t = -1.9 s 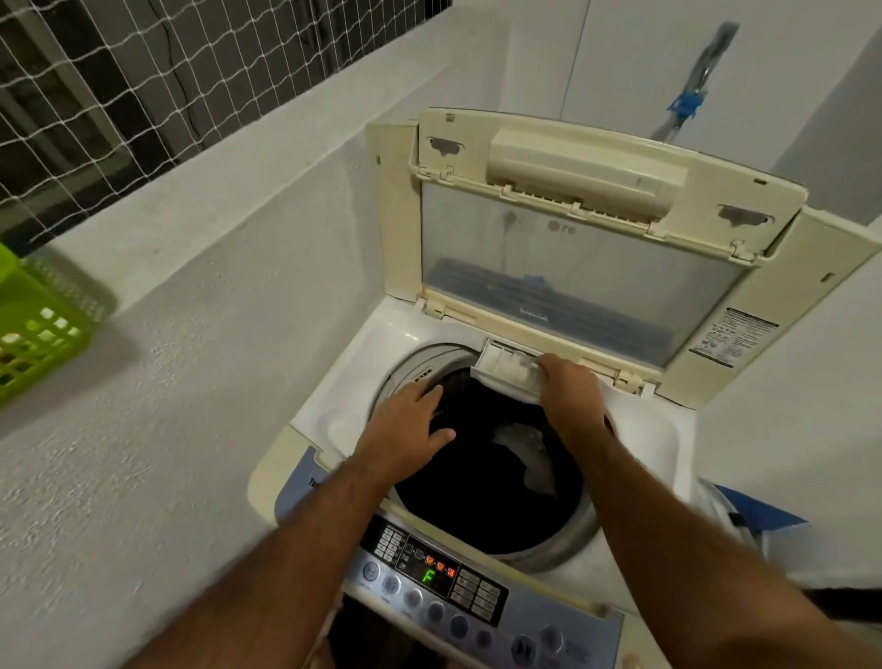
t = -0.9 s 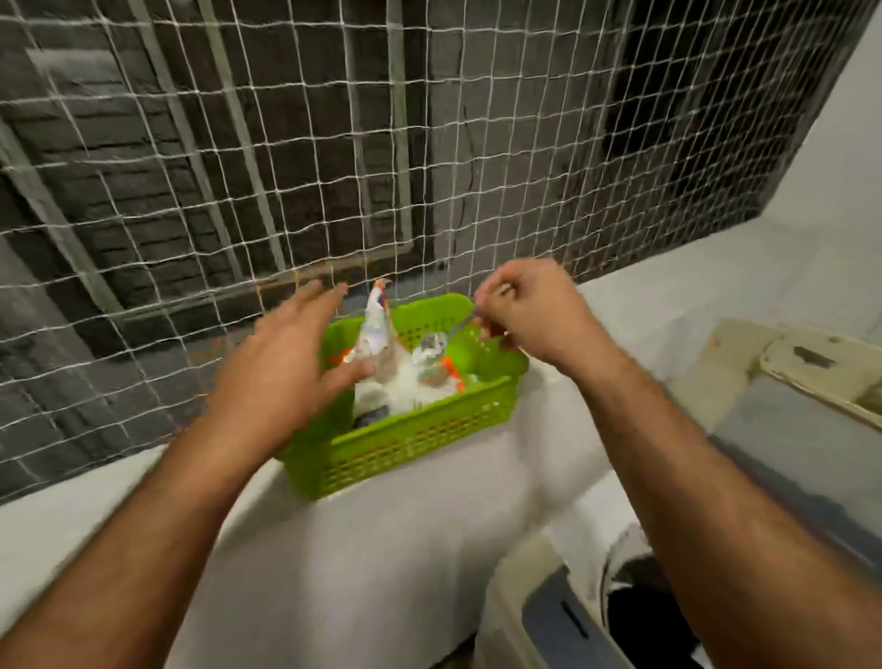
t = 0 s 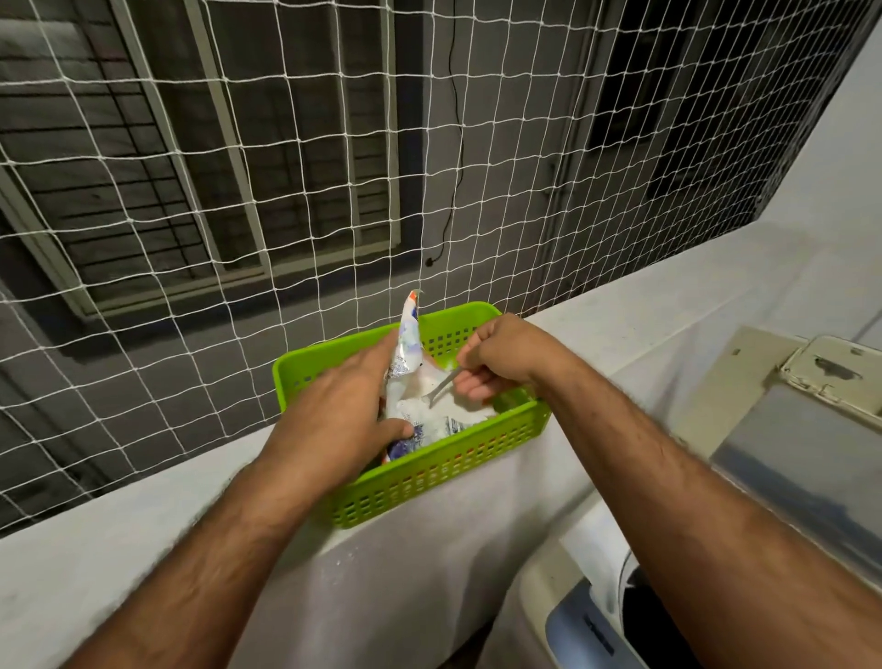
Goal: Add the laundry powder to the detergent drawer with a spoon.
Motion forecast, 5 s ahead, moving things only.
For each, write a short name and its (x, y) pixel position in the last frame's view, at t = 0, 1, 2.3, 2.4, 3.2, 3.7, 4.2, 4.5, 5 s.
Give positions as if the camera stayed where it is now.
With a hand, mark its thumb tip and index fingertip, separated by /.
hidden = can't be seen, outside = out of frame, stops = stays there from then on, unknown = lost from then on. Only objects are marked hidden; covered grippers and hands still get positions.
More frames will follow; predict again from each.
metal spoon: (446, 382) (701, 356) (863, 617) (865, 618) (762, 442) (505, 334) (449, 364) (435, 377) (449, 370)
left hand: (421, 422)/(412, 315) (709, 419)/(667, 314) (761, 556)/(776, 601) (760, 555)/(776, 600) (651, 422)/(665, 449) (449, 282)/(470, 300) (433, 318)/(456, 347) (421, 325)/(450, 366) (417, 311)/(413, 334)
right hand: (469, 366)/(460, 365) (756, 351)/(756, 351) outside/(881, 631) outside/(877, 628) (819, 467)/(814, 462) (551, 311)/(547, 311) (476, 334)/(464, 343) (455, 358)/(450, 360) (469, 349)/(465, 351)

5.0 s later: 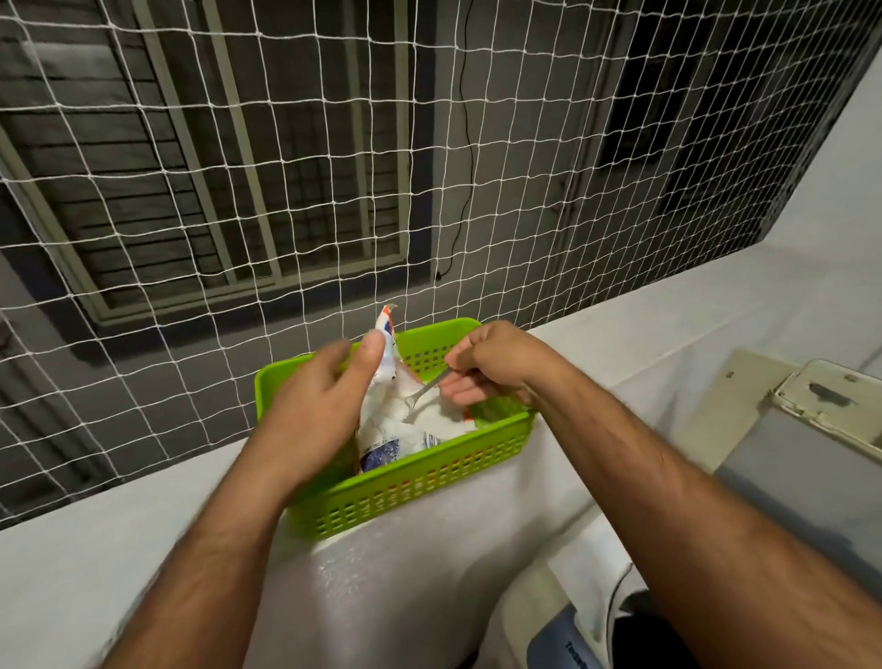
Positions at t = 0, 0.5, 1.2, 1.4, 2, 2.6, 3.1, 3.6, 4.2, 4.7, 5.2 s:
metal spoon: (430, 385) (482, 367) (771, 426) (872, 509) outside (857, 655) outside (582, 339) (455, 396) (422, 400) (439, 371)
left hand: (383, 326)/(390, 348) (461, 319)/(485, 322) (691, 458)/(713, 495) (736, 505)/(755, 553) (753, 584)/(756, 635) (750, 585)/(765, 637) (741, 529)/(747, 567) (451, 288)/(510, 314) (361, 316)/(411, 349) (367, 323)/(415, 371) (356, 282)/(387, 312)
right hand: (451, 365)/(447, 367) (524, 348)/(519, 347) (837, 428)/(833, 426) outside outside outside/(874, 662) outside (643, 339)/(641, 335) (470, 343)/(472, 359) (438, 382)/(428, 388) (472, 339)/(467, 343)

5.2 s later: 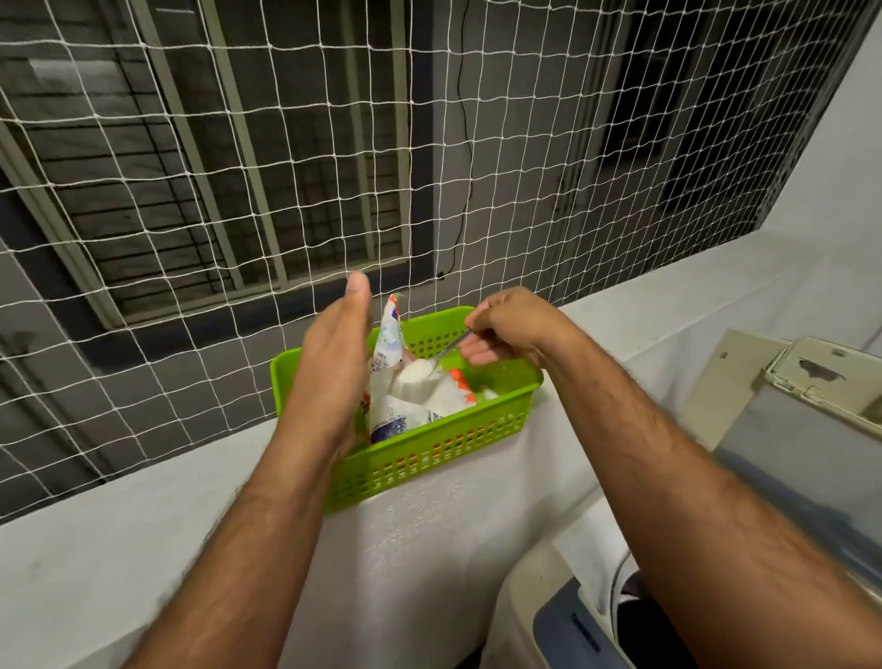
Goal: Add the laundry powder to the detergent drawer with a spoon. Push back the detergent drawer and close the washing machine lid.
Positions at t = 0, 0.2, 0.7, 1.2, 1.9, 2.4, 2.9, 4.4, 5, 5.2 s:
metal spoon: (442, 355) (468, 337) (574, 313) (802, 421) outside (856, 623) (864, 611) (461, 364) (479, 382) (485, 388)
left hand: (363, 265)/(392, 296) (394, 276)/(421, 290) (570, 353)/(601, 387) (681, 433)/(717, 475) (750, 543)/(752, 594) (757, 554)/(767, 610) (756, 546)/(772, 604) (451, 434)/(408, 329) (569, 449)/(533, 346) (696, 518)/(670, 408)
right hand: (472, 324)/(467, 327) (501, 312)/(497, 313) (609, 302)/(609, 304) (854, 419)/(845, 418) outside outside/(873, 628) outside (477, 331)/(469, 334) (546, 332)/(551, 325) (674, 415)/(676, 403)

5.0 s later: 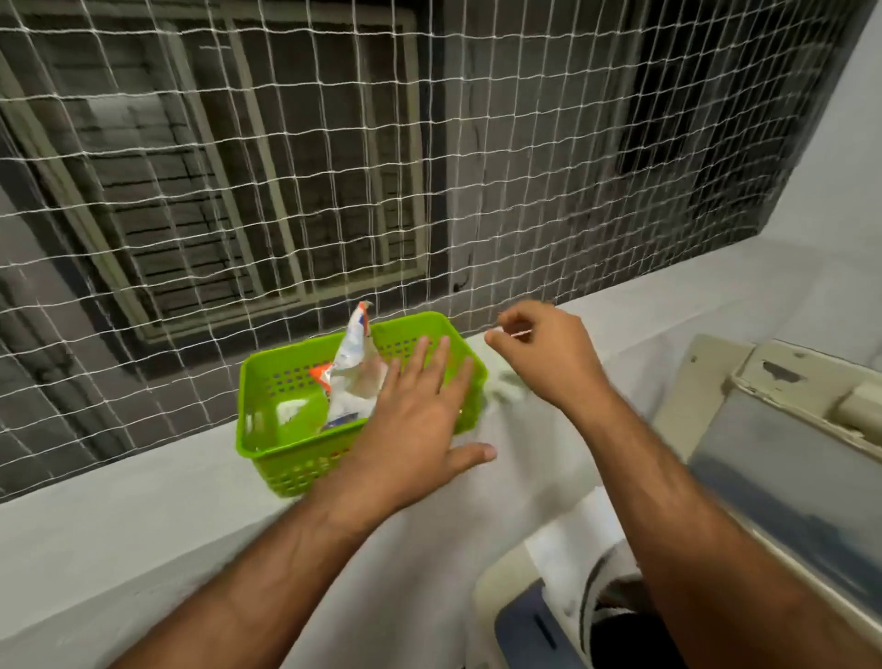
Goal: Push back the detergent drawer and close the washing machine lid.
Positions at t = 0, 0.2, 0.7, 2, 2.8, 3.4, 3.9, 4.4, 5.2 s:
white detergent drawer: (788, 628) (788, 628) (788, 628) (787, 632) (794, 618) (793, 620) (794, 618) (791, 613) (792, 609)
left hand: (498, 441)/(471, 346) (621, 511)/(605, 406) (756, 595)/(750, 591) (736, 597)/(731, 605) (756, 573)/(755, 593) (755, 574)/(756, 594) (756, 575)/(755, 592) (748, 555)/(762, 586) (730, 506)/(764, 583)
right hand: (487, 333)/(495, 327) (617, 414)/(624, 403) outside outside (842, 656)/(833, 657) (837, 653)/(830, 654) (837, 650)/(834, 654) (827, 645)/(830, 640) outside/(815, 621)

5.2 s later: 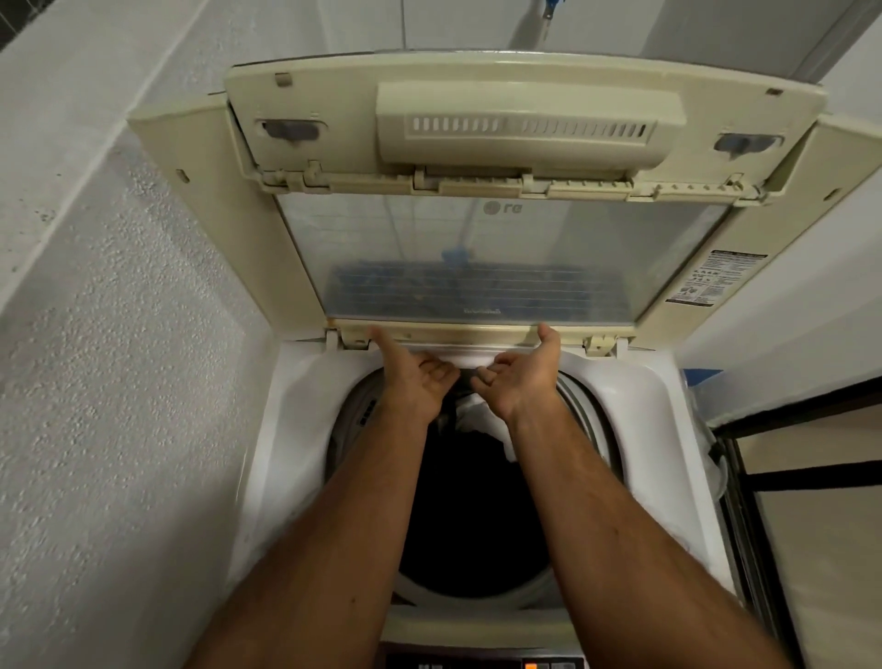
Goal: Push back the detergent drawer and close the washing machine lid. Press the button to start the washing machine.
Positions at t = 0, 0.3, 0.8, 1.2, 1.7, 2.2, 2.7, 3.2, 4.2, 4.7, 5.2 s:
folding washing machine lid: (499, 221) (499, 221) (499, 221) (499, 221) (487, 223) (487, 230) (499, 264) (507, 384) (480, 465) (486, 485) (485, 504)
left hand: (379, 319)/(444, 351) (401, 323)/(442, 353) (448, 290)/(463, 304) (494, 256)/(482, 234) (497, 99)/outside (458, 139)/(424, 68) (453, 214)/(421, 143) (419, 534)/(421, 477) outside/(424, 624) outside/(431, 628) outside
right hand: (531, 321)/(484, 350) (503, 338)/(487, 361) (529, 308)/(522, 327) (617, 234)/(610, 244) (646, 93)/(647, 50) (626, 105)/(636, 97) (647, 238)/(669, 177) (605, 554)/(612, 498) (538, 657)/(546, 642) outside/(543, 633) outside

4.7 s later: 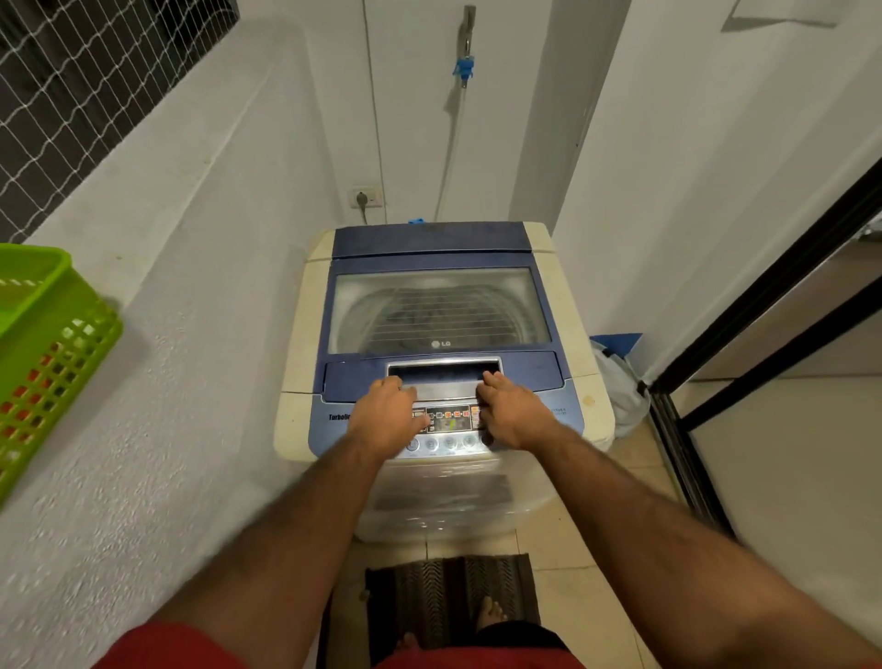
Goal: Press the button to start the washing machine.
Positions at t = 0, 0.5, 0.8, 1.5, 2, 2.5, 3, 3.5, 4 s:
left hand: (429, 413)/(414, 393) (451, 470)/(442, 423) (465, 500)/(450, 447) (443, 517)/(402, 448) (436, 508)/(395, 443) (440, 504)/(403, 438) (451, 497)/(414, 433) stops
right hand: (483, 418)/(482, 394) (537, 466)/(526, 440) (514, 494)/(509, 450) (530, 499)/(510, 431) (530, 498)/(509, 428) (512, 494)/(500, 432) (519, 489)/(521, 454) (546, 488)/(535, 419) (540, 487)/(535, 420)

